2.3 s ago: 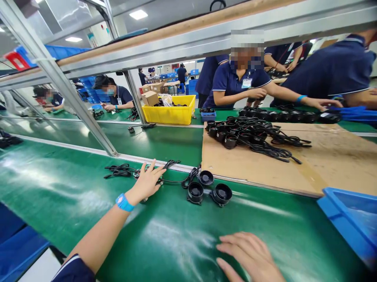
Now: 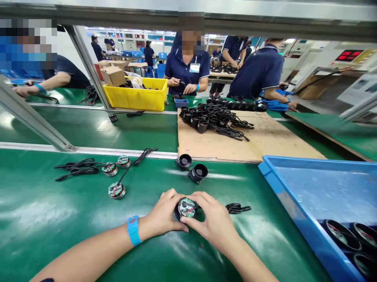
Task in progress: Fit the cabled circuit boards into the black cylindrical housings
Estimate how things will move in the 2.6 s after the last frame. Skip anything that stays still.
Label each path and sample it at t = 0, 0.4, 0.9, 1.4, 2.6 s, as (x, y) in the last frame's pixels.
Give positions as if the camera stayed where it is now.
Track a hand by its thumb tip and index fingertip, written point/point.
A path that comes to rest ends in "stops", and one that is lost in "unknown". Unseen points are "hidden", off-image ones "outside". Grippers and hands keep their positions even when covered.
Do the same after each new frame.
round circuit board with black cable: (187, 208) (186, 207) (197, 203) (200, 214) (204, 218)
black cylindrical housing: (184, 210) (183, 208) (200, 205) (199, 216) (204, 220)
left hand: (190, 235)/(189, 201) (189, 227)/(190, 196) (201, 220)/(201, 191) (201, 232)/(202, 199) (203, 254)/(206, 195)
right hand: (185, 218)/(187, 200) (187, 212)/(187, 202) (246, 229)/(240, 222) (240, 233)/(234, 226) (218, 244)/(220, 205)

